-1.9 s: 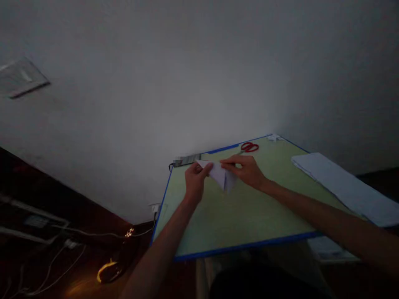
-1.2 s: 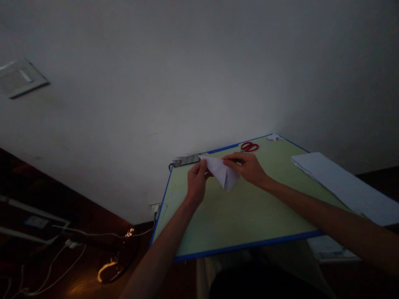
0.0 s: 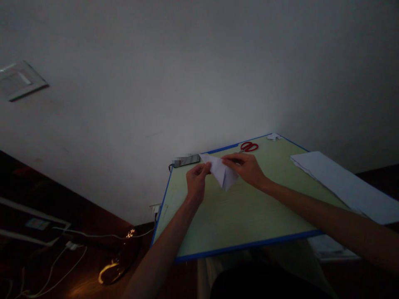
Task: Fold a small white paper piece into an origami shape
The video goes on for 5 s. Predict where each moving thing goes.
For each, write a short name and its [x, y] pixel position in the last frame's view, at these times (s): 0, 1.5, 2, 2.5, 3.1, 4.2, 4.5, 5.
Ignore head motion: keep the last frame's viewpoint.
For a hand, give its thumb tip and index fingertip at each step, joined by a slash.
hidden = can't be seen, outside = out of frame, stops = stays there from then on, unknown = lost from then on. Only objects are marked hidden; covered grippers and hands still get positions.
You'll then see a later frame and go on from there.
small folded white paper: [221, 172] [222, 166] [223, 164] [224, 164] [226, 160] [224, 159] [221, 159] [226, 176]
left hand: [211, 163]/[212, 165] [221, 169]/[223, 173] [226, 172]/[226, 179] [227, 172]/[226, 180] [225, 172]/[229, 177] [226, 172]/[223, 173] [217, 167]/[217, 171] [219, 172]/[218, 175]
right hand: [223, 161]/[221, 159] [226, 157]/[223, 155] [226, 156]/[225, 153] [228, 153]/[226, 151] [230, 150]/[229, 147] [230, 152]/[229, 149] [228, 154]/[227, 147] [228, 159]/[226, 150]

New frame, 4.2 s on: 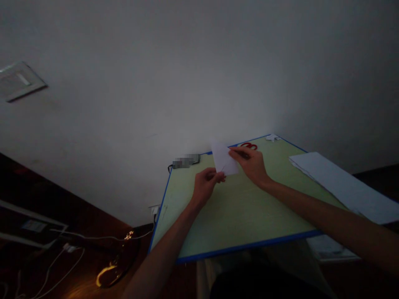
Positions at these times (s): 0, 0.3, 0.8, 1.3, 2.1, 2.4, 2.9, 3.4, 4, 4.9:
small folded white paper: [224, 160] [221, 160] [226, 177] [233, 190] [223, 181] [222, 177] [220, 193] [218, 196] [228, 190] [227, 187]
left hand: [225, 173]/[223, 174] [216, 168]/[217, 172] [219, 173]/[217, 176] [226, 179]/[224, 181] [214, 174]/[212, 175] [213, 172]/[211, 173] [221, 180]/[221, 181] [215, 183]/[216, 185] [213, 187]/[213, 190] [213, 184]/[212, 187]
right hand: [230, 153]/[229, 150] [228, 155]/[227, 148] [228, 160]/[226, 151] [227, 178]/[227, 180] [244, 171]/[244, 172] [240, 159]/[242, 161] [225, 179]/[225, 180] [224, 180]/[223, 180] [231, 174]/[231, 175] [235, 171]/[228, 168]

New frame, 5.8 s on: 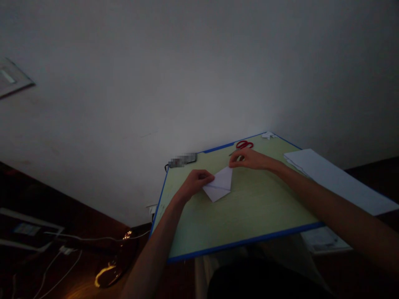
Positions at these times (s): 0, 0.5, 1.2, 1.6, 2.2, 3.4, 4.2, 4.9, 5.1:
small folded white paper: [219, 185] [221, 172] [218, 170] [221, 173] [222, 173] [221, 169] [216, 164] [219, 166] [219, 166]
left hand: [216, 178]/[213, 181] [219, 178]/[215, 168] [214, 172]/[211, 163] [219, 175]/[215, 166] [215, 168]/[212, 172] [213, 165]/[213, 182] [216, 168]/[215, 168] stops
right hand: [229, 167]/[230, 167] [229, 154]/[230, 157] [227, 179]/[217, 158] [225, 162]/[223, 164] [223, 164]/[225, 162] [217, 164]/[222, 166] [227, 148]/[212, 151] [216, 166]/[216, 157] [216, 166]/[218, 158]

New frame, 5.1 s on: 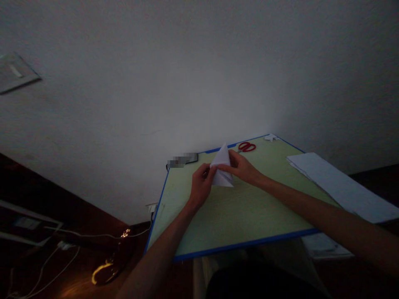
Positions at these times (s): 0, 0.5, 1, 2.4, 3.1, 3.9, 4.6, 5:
right hand: [219, 167]/[221, 159] [219, 168]/[222, 160] [218, 169]/[221, 161] [225, 156]/[226, 157] [229, 152]/[229, 152] [224, 159]/[223, 158] [226, 154]/[230, 159] [225, 154]/[226, 160]

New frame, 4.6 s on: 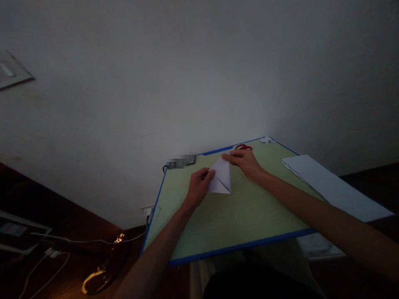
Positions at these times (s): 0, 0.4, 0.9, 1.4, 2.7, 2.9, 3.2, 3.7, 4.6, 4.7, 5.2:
small folded white paper: [221, 176] [218, 173] [218, 173] [215, 172] [203, 165] [203, 164] [205, 166] [209, 164] [226, 197] [225, 199] [222, 196]
left hand: [216, 171]/[215, 178] [214, 171]/[214, 176] [212, 169]/[213, 175] [209, 167]/[210, 175] [196, 163]/[198, 170] [195, 163]/[197, 170] [197, 164]/[198, 173] [205, 166]/[207, 172] [220, 184]/[219, 187] [221, 184]/[221, 188] [220, 182]/[217, 184]
right hand: [222, 157]/[226, 161] [222, 157]/[223, 162] [220, 158]/[225, 166] [217, 163]/[222, 169] [214, 172]/[215, 174] [214, 171]/[215, 174] [216, 165]/[215, 169] [216, 165]/[215, 166] [223, 184]/[223, 183] [223, 187]/[223, 186] [218, 181]/[220, 181]

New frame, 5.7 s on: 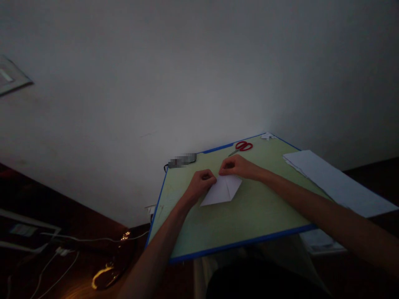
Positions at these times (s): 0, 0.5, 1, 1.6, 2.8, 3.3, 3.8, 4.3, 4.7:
small folded white paper: [223, 190] [231, 174] [229, 156] [213, 176] [210, 176] [210, 160] [213, 165] [215, 161] [211, 162]
left hand: [216, 180]/[213, 184] [213, 180]/[210, 184] [209, 174]/[209, 179] [207, 165]/[205, 166] [206, 166]/[204, 168] [206, 163]/[204, 159] [216, 170]/[214, 167] [213, 170]/[208, 169] [212, 169]/[206, 168]
right hand: [219, 174]/[221, 174] [229, 160]/[231, 160] [233, 145]/[234, 146] [218, 167]/[217, 166] [224, 165]/[225, 168] [220, 166]/[221, 162] [215, 169]/[214, 160] [224, 155]/[226, 145] [221, 158]/[224, 161]

